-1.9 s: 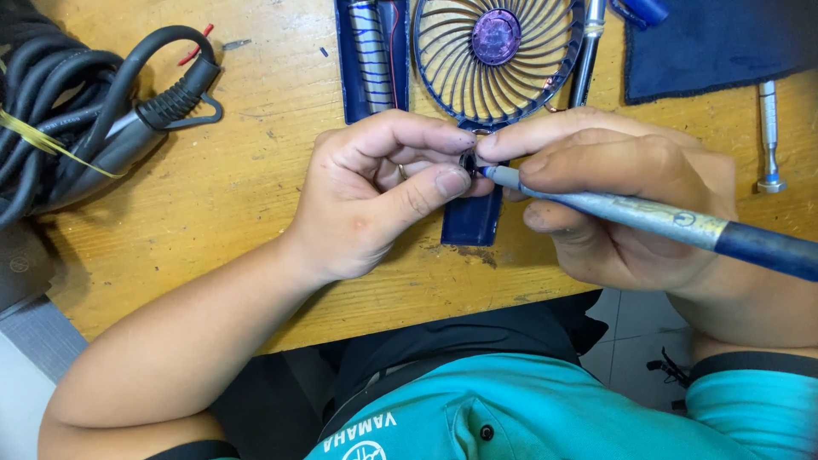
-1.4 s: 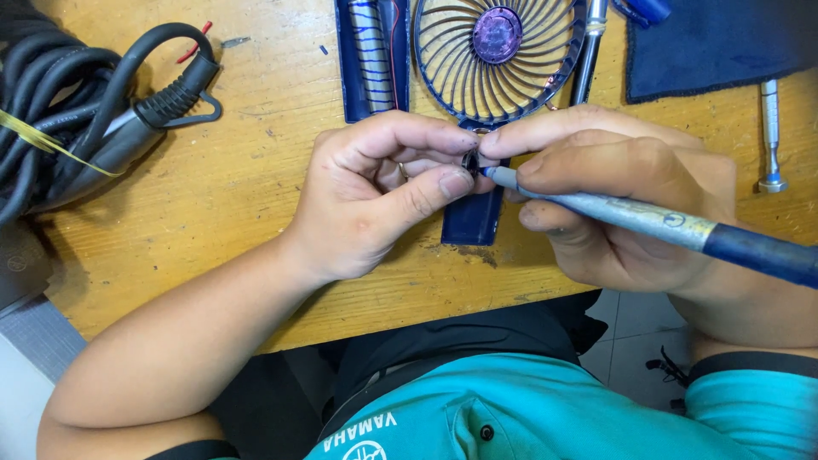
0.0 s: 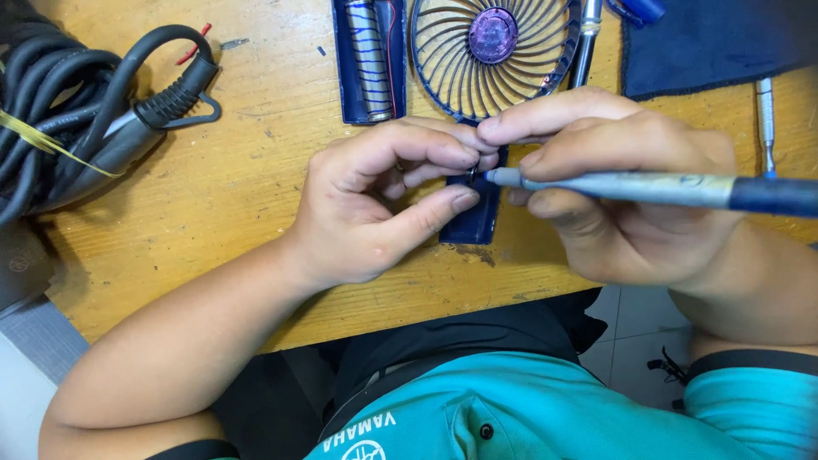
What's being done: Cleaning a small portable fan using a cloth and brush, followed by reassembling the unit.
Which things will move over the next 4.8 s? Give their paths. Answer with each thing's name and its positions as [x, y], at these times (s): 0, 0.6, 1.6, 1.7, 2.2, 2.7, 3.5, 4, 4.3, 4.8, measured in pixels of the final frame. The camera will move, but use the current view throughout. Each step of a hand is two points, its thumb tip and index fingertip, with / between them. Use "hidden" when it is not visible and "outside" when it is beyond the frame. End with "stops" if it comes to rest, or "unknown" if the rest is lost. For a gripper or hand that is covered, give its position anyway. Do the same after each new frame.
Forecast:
blue marker pen: [671, 190] [636, 184] [556, 191] [553, 190] [527, 196] [533, 190] [544, 163] [672, 178] [664, 208] [642, 230]
small round fan button: [472, 170] [469, 170] [478, 204] [478, 200] [470, 199] [470, 194] [464, 153] [465, 162] [466, 166] [468, 169]
left hand: [467, 200]/[468, 156] [447, 201]/[434, 102] [449, 207]/[478, 95] [449, 206]/[476, 91] [452, 197]/[479, 76] [453, 195]/[482, 79] [467, 182]/[459, 128] [471, 192]/[454, 138] [474, 198]/[459, 146] [475, 200]/[464, 149]
right hand: [550, 205]/[538, 161] [572, 165]/[582, 148] [481, 233]/[511, 177] [478, 231]/[508, 176] [464, 217]/[486, 194] [459, 215]/[494, 185] [483, 181]/[505, 159] [569, 197]/[549, 145] [540, 210]/[520, 163] [528, 216]/[509, 176]

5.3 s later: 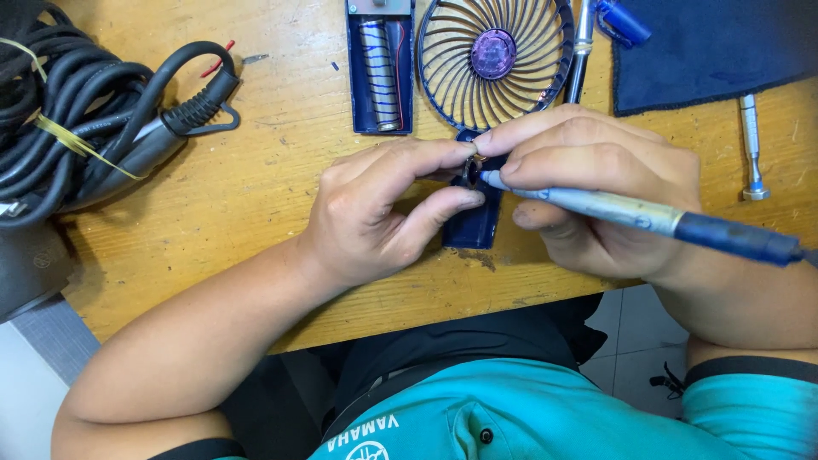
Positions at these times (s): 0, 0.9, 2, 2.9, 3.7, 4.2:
blue marker pen: [639, 215] [547, 114] [496, 175] [501, 163] [515, 176] [504, 197]
small round fan button: [470, 172] [473, 168] hidden [456, 141] [466, 143] [461, 144]
left hand: [477, 201]/[464, 153] [423, 150]/[430, 116] [417, 159]/[418, 125] [441, 168]/[440, 150] [440, 167]/[441, 152] [451, 171]/[445, 134]
right hand: [529, 211]/[513, 173] [507, 102]/[515, 89] [468, 166]/[471, 156] [473, 155]/[467, 142] [497, 165]/[483, 157] [502, 191]/[482, 175]

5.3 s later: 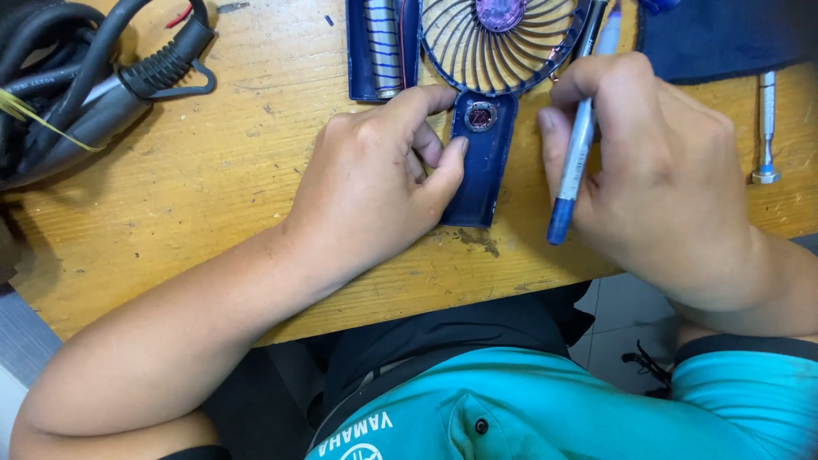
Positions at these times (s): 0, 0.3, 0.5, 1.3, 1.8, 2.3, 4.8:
blue marker pen: [583, 128] [570, 124] [576, 127] [622, 112] [606, 117] [599, 117] hidden
small round fan button: [481, 116] [481, 116] [481, 116] [484, 113] [484, 125] hidden [523, 120]
blue fan grille with handle shell: [488, 74] [488, 74] [490, 73] [471, 56] [475, 68] stops
left hand: [461, 143]/[459, 102] [461, 146]/[460, 108] [465, 149]/[461, 111] [467, 139]/[457, 127] [474, 146]/[473, 125] [475, 147]/[475, 133] [473, 147]/[465, 142]
right hand: [552, 112]/[561, 101] [530, 118]/[560, 103] [511, 135]/[561, 104] [515, 133]/[597, 94] [506, 135]/[580, 98] [503, 140]/[578, 93] unknown

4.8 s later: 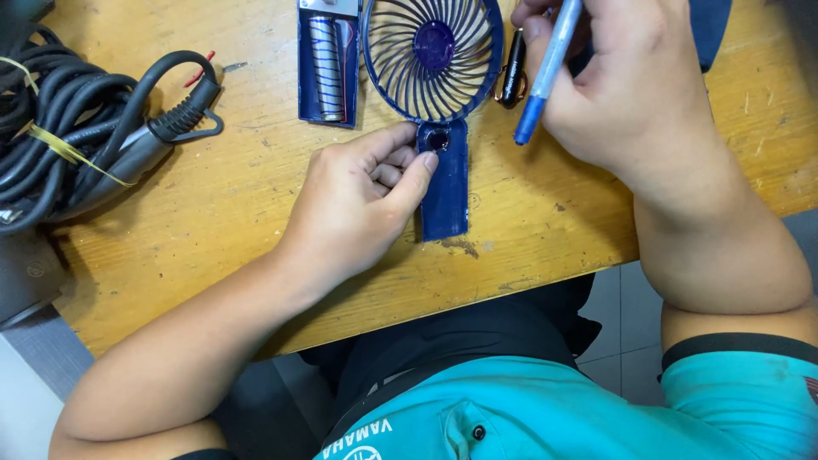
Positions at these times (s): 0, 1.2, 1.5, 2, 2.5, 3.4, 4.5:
blue marker pen: hidden [416, 89] [448, 110] [453, 121] [507, 115] [488, 114] [649, 18]
blue marker cap: hidden [575, 2] outside [506, 65] [593, 57] [541, 61] outside
left hand: [434, 161]/[429, 158] [413, 149]/[432, 128] [429, 159]/[448, 134] [433, 166]/[449, 137] [234, 48]/outside outside [448, 208]/[408, 182]

